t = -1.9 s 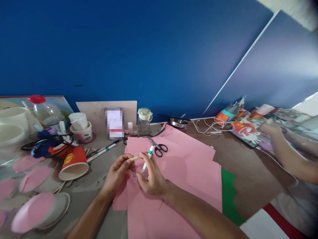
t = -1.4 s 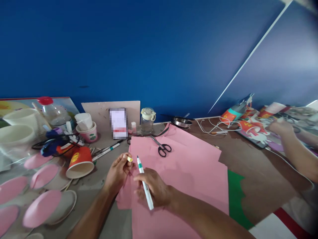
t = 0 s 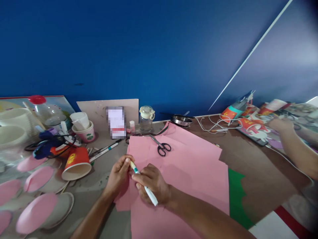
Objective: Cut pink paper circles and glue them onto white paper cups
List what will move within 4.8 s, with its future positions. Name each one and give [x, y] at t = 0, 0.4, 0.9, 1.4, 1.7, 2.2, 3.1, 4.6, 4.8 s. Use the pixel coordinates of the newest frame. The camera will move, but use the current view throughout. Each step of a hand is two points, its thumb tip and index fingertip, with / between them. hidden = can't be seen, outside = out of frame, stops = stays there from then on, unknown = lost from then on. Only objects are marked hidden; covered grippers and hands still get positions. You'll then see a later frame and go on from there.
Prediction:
white marker with green band: [145, 186] [144, 183] [144, 182] [143, 181] [142, 181] [143, 180] [145, 179] hidden [119, 164]
pale yellow marker cap: [132, 165] [132, 164] [132, 164] [131, 166] [132, 165] [132, 165] [132, 161] hidden [110, 158]
right hand: [138, 184]/[132, 179] [138, 184]/[132, 180] [138, 184]/[133, 182] [138, 185]/[138, 185] [137, 183]/[137, 184] [136, 181]/[140, 185] [136, 179]/[133, 178] [152, 156]/[150, 148] [155, 175]/[153, 165]

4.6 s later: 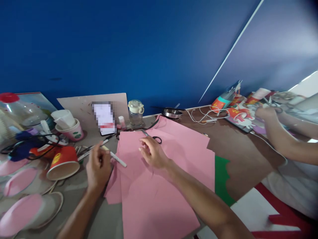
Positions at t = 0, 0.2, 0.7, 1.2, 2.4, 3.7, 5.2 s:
black-handled scissors: [151, 137] [151, 137] [151, 137] hidden [151, 139] [142, 151] [141, 153]
pink paper piece with curved cutouts: [139, 177] [139, 177] [139, 178] [137, 149] [128, 147] [124, 146] [124, 147]
right hand: [141, 149]/[140, 142] [146, 168]/[144, 159] [137, 164]/[130, 155] [144, 141]/[147, 133] [155, 142]/[153, 137] [139, 156]/[136, 151] [137, 157]/[140, 159]

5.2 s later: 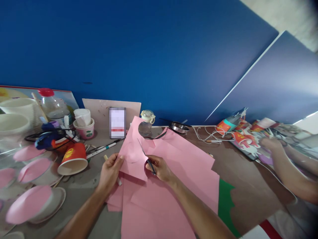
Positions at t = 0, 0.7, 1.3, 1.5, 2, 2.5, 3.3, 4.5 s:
right hand: [145, 165]/[146, 167] [145, 165]/[146, 165] [145, 165]/[142, 158] [145, 165]/[142, 159] [146, 167]/[143, 161] [145, 168]/[143, 162] [145, 167]/[145, 164] [146, 169]/[144, 161]

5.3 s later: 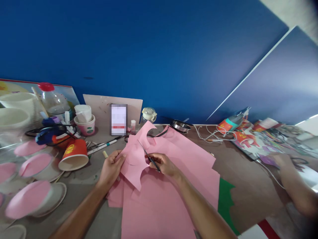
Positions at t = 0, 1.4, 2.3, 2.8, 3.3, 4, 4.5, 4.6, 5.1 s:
left hand: [127, 154]/[127, 152] [127, 153]/[127, 151] [124, 152]/[121, 149] [127, 153]/[126, 152] [127, 154]/[124, 153] [127, 153]/[124, 153] [126, 152]/[124, 150] stops

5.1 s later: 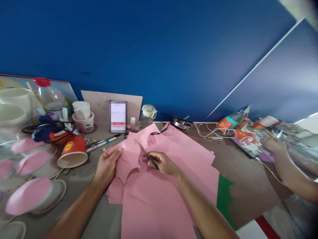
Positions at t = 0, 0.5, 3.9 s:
left hand: [124, 149]/[123, 147] [124, 149]/[123, 148] [130, 152]/[128, 153]

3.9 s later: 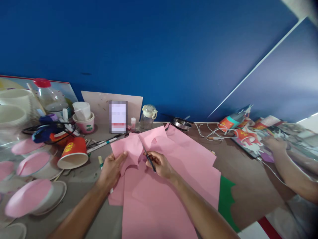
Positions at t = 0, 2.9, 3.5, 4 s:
left hand: [131, 153]/[128, 153] [127, 155]/[125, 159] stops

